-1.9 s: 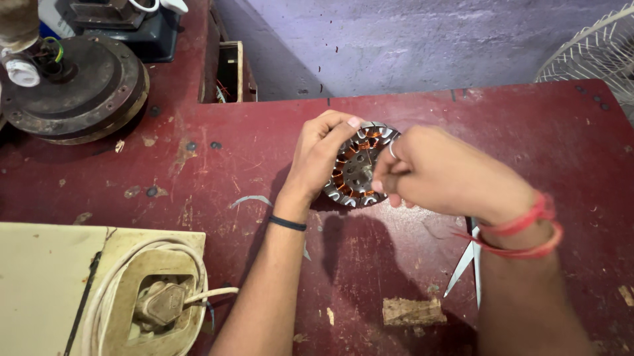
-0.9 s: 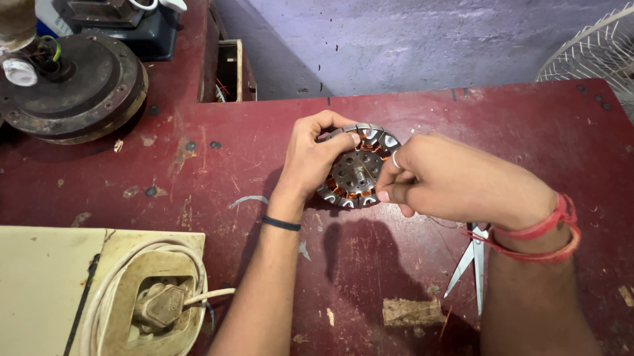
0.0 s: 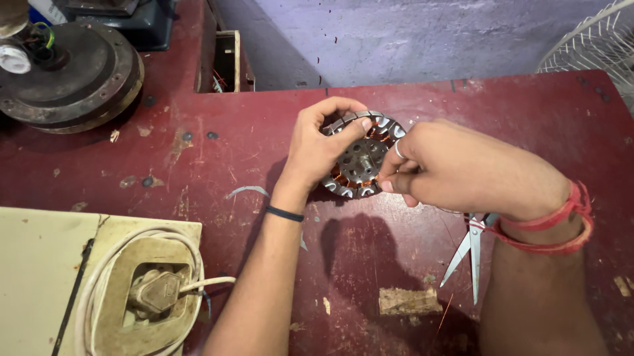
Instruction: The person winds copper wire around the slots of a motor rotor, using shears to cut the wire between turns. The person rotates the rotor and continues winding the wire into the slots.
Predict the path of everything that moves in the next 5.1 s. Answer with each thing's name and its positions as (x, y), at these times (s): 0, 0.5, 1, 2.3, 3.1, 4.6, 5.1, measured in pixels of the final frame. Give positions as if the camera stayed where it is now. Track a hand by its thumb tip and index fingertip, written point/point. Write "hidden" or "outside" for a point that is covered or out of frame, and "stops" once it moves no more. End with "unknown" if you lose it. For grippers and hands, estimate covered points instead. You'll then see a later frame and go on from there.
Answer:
thin copper wire strand: (377, 178) (379, 179) (376, 176) (375, 171) (422, 103) (397, 97) (386, 95)
left hand: (368, 123)/(364, 114) (367, 125)/(364, 117) (367, 125)/(366, 118) (364, 124)/(363, 115) (365, 124)/(362, 117) (370, 128)/(356, 124) (380, 129)/(363, 120)
right hand: (399, 182)/(392, 190) (397, 183)/(390, 189) (400, 183)/(391, 189) (401, 183)/(396, 192) (439, 91)/(434, 105) (406, 86)/(414, 85) (394, 82)/(402, 86)

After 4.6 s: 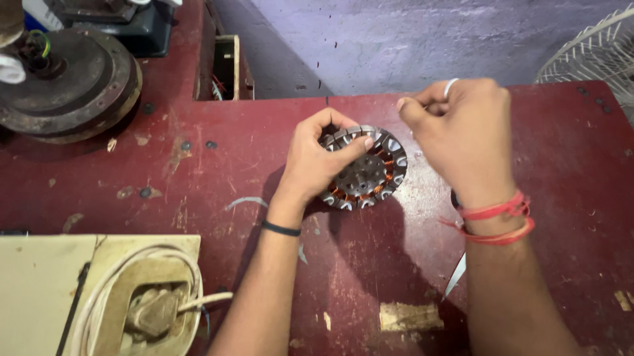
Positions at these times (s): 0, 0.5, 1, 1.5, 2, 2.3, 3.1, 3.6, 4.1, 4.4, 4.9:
round motor rotor with copper coils: (361, 167) (365, 166) (365, 166) (364, 166) (363, 167) (361, 166) (362, 168) (363, 169) (360, 171) (361, 166) (358, 153)
thin copper wire strand: (395, 111) (385, 108) (381, 120) (374, 125) (365, 139) (364, 154) (372, 168) (376, 176) (367, 174) (363, 171) (372, 188)
left hand: (368, 141)/(354, 136) (379, 142)/(362, 132) (376, 144)/(373, 117) (366, 140)/(378, 105) (341, 130)/(356, 127) (336, 127)/(350, 128) (350, 132)/(352, 123) (357, 142)/(348, 129) (358, 143)/(329, 178) (363, 170)/(344, 199) (369, 194)/(355, 214)
right hand: (405, 101)/(412, 99) (393, 96)/(400, 100) (385, 115)/(379, 107) (381, 122)/(380, 118) (375, 134)/(375, 132) (377, 151)/(376, 148) (376, 132)/(367, 116) (381, 141)/(370, 123) (379, 141)/(364, 130) (367, 142)/(359, 134) (362, 140)/(350, 126)

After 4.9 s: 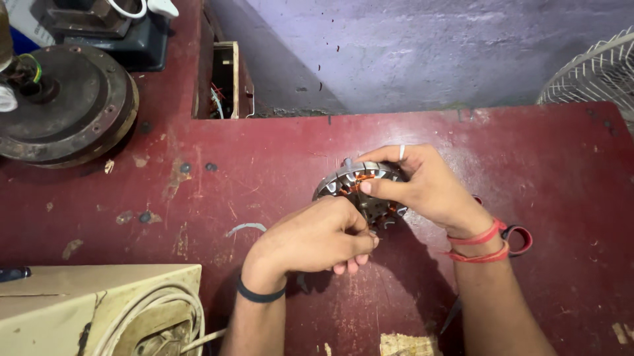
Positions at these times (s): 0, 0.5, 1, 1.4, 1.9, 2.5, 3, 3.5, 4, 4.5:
round motor rotor with copper coils: (363, 196) (366, 190) (374, 195) (371, 203) (362, 199) (361, 222) (359, 229) (362, 234) (361, 227) (362, 234)
thin copper wire strand: (376, 235) (372, 207) (368, 178) (362, 178) (358, 196) (369, 224) (378, 273) (384, 339) outside (343, 277)
left hand: (373, 242)/(359, 261) (355, 200)/(391, 216) (358, 173)/(367, 183) (350, 172)/(368, 190) (353, 187)/(363, 209) (357, 216)/(374, 236) (372, 268)/(384, 259) (377, 346)/(402, 351) outside (329, 277)/(359, 280)
right hand: (367, 184)/(355, 167) (373, 170)/(369, 156) (379, 167)/(376, 149) (376, 169)/(362, 157) (372, 169)/(362, 159) (364, 191)/(359, 186) (365, 198)/(362, 187) (369, 198)/(365, 189) (372, 196)/(366, 185) (367, 199)/(360, 189)

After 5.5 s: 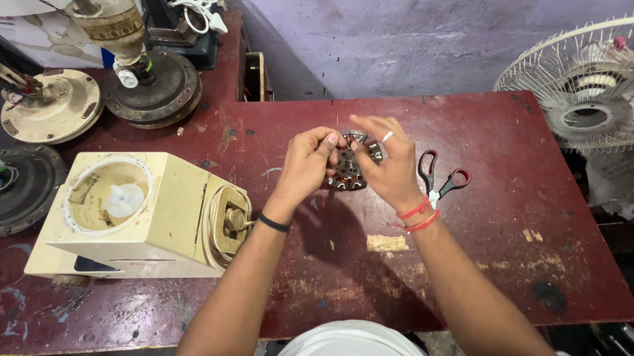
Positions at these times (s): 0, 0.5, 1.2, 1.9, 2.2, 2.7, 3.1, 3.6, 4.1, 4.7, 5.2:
thin copper wire strand: (341, 141) (347, 150) (329, 132) (351, 156) (356, 148) (360, 145) stops
left hand: (335, 135)/(344, 146) (342, 151)/(345, 157) (317, 144)/(324, 149) (348, 153)/(352, 147) (352, 149)/(355, 144) (352, 150)/(354, 144) (350, 151)/(354, 145) (348, 149)/(352, 145) (348, 152)/(353, 144) (352, 146)/(354, 140) (353, 146)/(355, 141)
right hand: (358, 147)/(353, 122) (356, 147)/(351, 143) (412, 121)/(410, 117) (350, 164)/(351, 156) (361, 150)/(358, 147) (368, 141)/(365, 142) (373, 137)/(369, 138) (375, 146)/(376, 139) (364, 142)/(360, 141) (366, 141)/(364, 139) (371, 144)/(371, 137)

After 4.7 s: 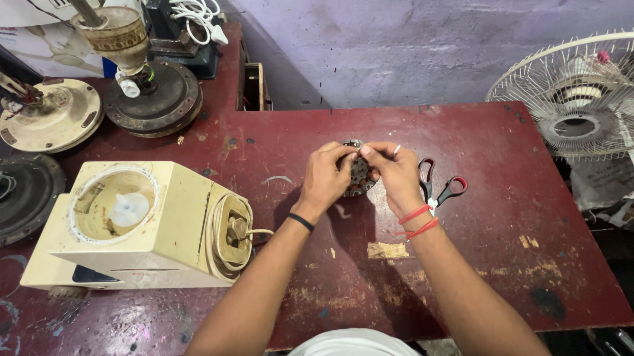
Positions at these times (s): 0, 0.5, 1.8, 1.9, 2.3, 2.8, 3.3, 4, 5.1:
thin copper wire strand: (359, 150) (363, 151) (365, 155) (361, 159) (367, 147) (367, 149) (367, 155) (366, 162) (377, 152)
right hand: (367, 150)/(364, 148) (372, 152)/(372, 146) (369, 160)/(374, 157) (365, 166)/(371, 162) (374, 149)/(378, 146) (373, 148)/(378, 146) (370, 161)/(376, 158) (370, 166)/(377, 164) (391, 154)/(390, 156)

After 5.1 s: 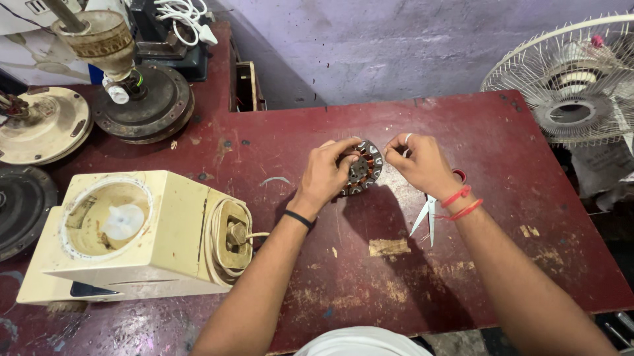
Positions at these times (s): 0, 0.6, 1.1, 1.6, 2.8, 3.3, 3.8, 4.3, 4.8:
thin copper wire strand: (374, 150) (358, 153) (356, 145) (352, 134) (357, 142) (353, 146) (343, 154) (357, 158) (352, 154)
scissors with red and black handles: (431, 200) (430, 196) (412, 203) (444, 196) (385, 172) (417, 163) (418, 194) (420, 232) (420, 232)
left hand: (355, 157)/(359, 141) (356, 156)/(356, 149) (352, 146)/(352, 140) (346, 139)/(350, 136) (351, 145)/(353, 145) (349, 146)/(350, 135) (337, 159)/(337, 152) (348, 160)/(345, 156) (347, 154)/(345, 155)
right hand: (389, 152)/(388, 153) (445, 185)/(420, 167) (443, 229)/(443, 206) (453, 224)/(452, 198) (382, 204)/(391, 181) (410, 190)/(430, 169) (424, 218)/(431, 204) (366, 165)/(366, 155) (359, 158)/(361, 154)

